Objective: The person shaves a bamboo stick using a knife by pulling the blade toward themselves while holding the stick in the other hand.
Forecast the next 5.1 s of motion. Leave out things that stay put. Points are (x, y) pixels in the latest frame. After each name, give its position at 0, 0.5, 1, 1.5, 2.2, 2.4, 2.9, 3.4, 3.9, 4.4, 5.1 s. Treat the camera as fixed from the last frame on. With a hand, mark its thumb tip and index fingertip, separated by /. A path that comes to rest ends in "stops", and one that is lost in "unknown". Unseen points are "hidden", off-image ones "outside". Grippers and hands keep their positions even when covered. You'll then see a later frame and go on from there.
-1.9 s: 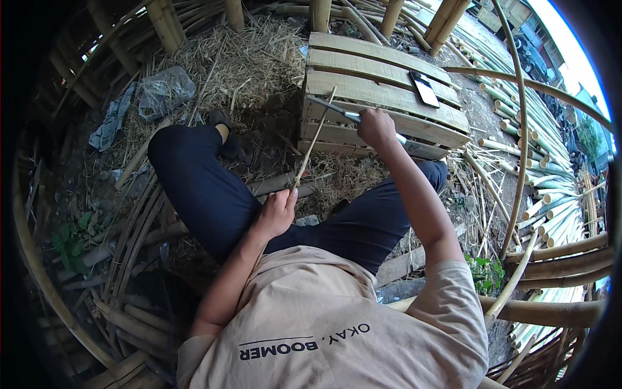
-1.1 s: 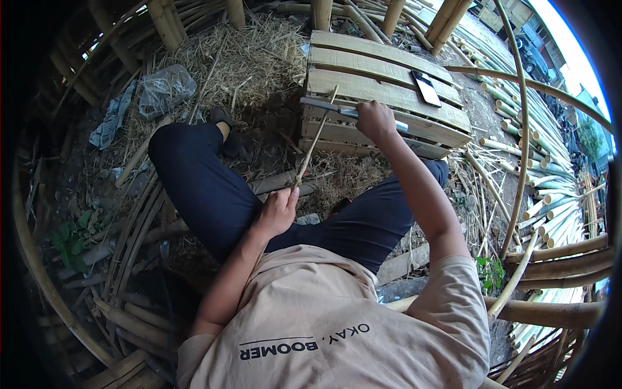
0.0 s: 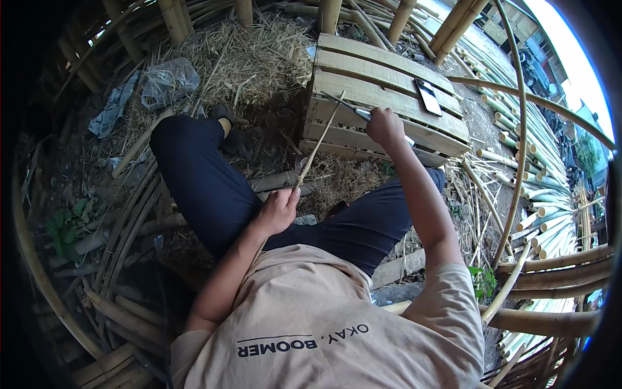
metal knife: (362, 113) (350, 130) (357, 145) (346, 158) (357, 142) (344, 152) (359, 137) (353, 143) (358, 140) (352, 145) (347, 149)
right hand: (376, 123)/(375, 122) (356, 143)/(360, 130) (361, 157)/(367, 155) (359, 167)/(361, 163) (367, 155)/(370, 153) (360, 162)/(362, 158) (370, 150)/(372, 148) (366, 157)/(369, 155) (369, 152)/(374, 151) (363, 161)/(367, 156) (360, 157)/(365, 154)

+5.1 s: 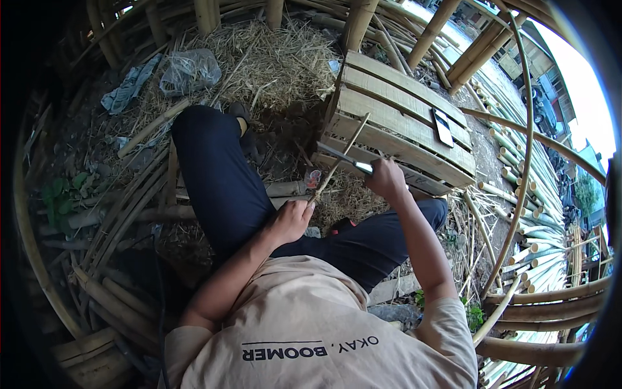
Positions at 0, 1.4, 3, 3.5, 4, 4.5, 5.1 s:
metal knife: (361, 166) (375, 149) (376, 146) (383, 134) (385, 134) (381, 139) (379, 140)
right hand: (372, 176)/(376, 174) (386, 164)/(386, 160) (390, 156)/(391, 152) (391, 152)/(393, 149) (394, 149)/(396, 148) (391, 153)/(393, 150) (391, 152)/(391, 150)

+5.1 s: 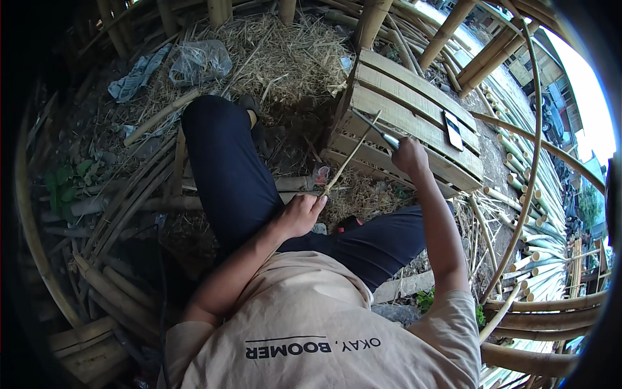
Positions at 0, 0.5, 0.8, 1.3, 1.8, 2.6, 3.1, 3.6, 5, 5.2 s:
metal knife: (389, 139) (386, 139) (378, 150) (383, 155) (368, 175) (387, 154) (376, 160) (386, 148) (387, 146) (387, 138)
right hand: (400, 151)/(400, 150) (395, 155)/(395, 151) (388, 165)/(388, 160) (388, 170)/(391, 164) (378, 184)/(379, 180) (395, 165)/(397, 161) (391, 166)/(390, 160) (392, 162)/(393, 158) (398, 157)/(398, 153) (398, 154)/(400, 151)

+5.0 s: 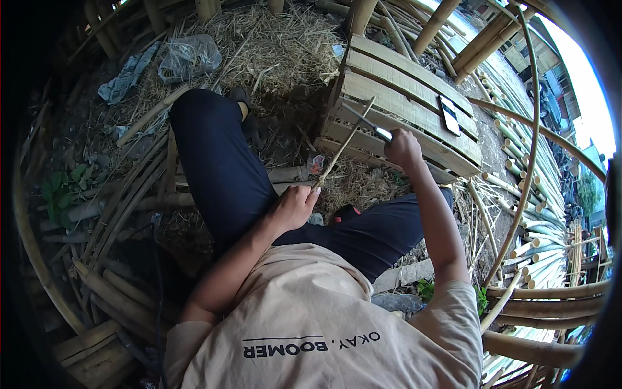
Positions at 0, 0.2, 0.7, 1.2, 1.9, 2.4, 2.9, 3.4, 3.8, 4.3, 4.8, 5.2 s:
metal knife: (381, 132) (381, 124) (389, 119) (389, 120) (383, 116) (386, 124) (381, 135) (371, 146) (361, 156) (384, 136) (382, 133) (377, 136)
right hand: (393, 143)/(393, 140) (393, 140)/(395, 137) (398, 136)/(399, 133) (399, 136)/(400, 132) (395, 134)/(395, 131) (395, 139)/(395, 135) (392, 150)/(391, 146) (377, 162)/(379, 158) (376, 167)/(375, 160) (389, 151)/(391, 147) stops

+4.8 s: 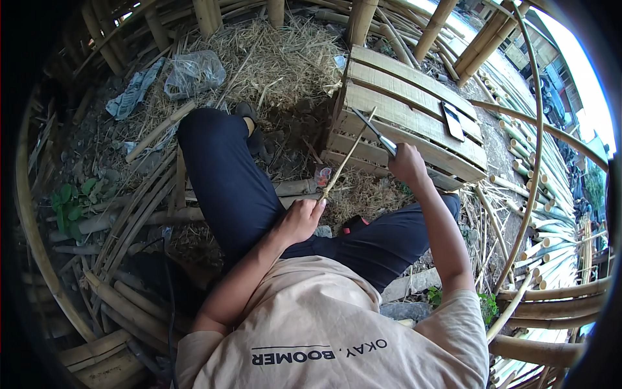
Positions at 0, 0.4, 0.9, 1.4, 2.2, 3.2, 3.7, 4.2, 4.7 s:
metal knife: (387, 143) (382, 146) (386, 145) (384, 141) (375, 153) (381, 146) (387, 137) (392, 136) (387, 148)
right hand: (395, 159)/(396, 155) (391, 162)/(393, 157) (396, 158)/(397, 152) (397, 156)/(396, 150) (393, 161)/(391, 155) (394, 156)/(395, 153) (399, 152)/(399, 149) stops

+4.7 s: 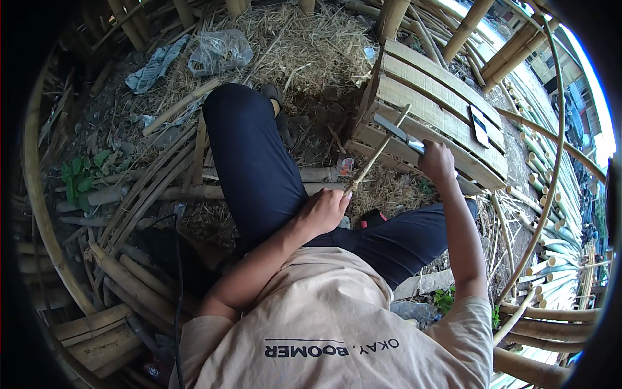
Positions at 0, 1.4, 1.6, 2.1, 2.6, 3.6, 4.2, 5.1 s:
thin bamboo stick: (367, 167) (364, 169) (365, 169) (363, 169) (364, 169) (368, 163) (372, 150) (368, 153)
metal knife: (414, 145) (424, 131) (423, 130) (421, 130) (418, 135) (426, 134) (406, 147) (393, 160)
left hand: (350, 193)/(338, 203) (349, 194)/(334, 204) (347, 196)/(334, 205) (346, 194)/(333, 205) (347, 194)/(334, 204) (352, 187)/(338, 199) (362, 170)/(348, 181) (349, 171)/(343, 187)
right hand: (427, 152)/(425, 146) (432, 148)/(433, 144) (430, 150)/(432, 145) (430, 147)/(431, 142) (428, 149)/(429, 144) (417, 140)/(425, 139) (407, 159)/(418, 155) (392, 169)/(406, 170)

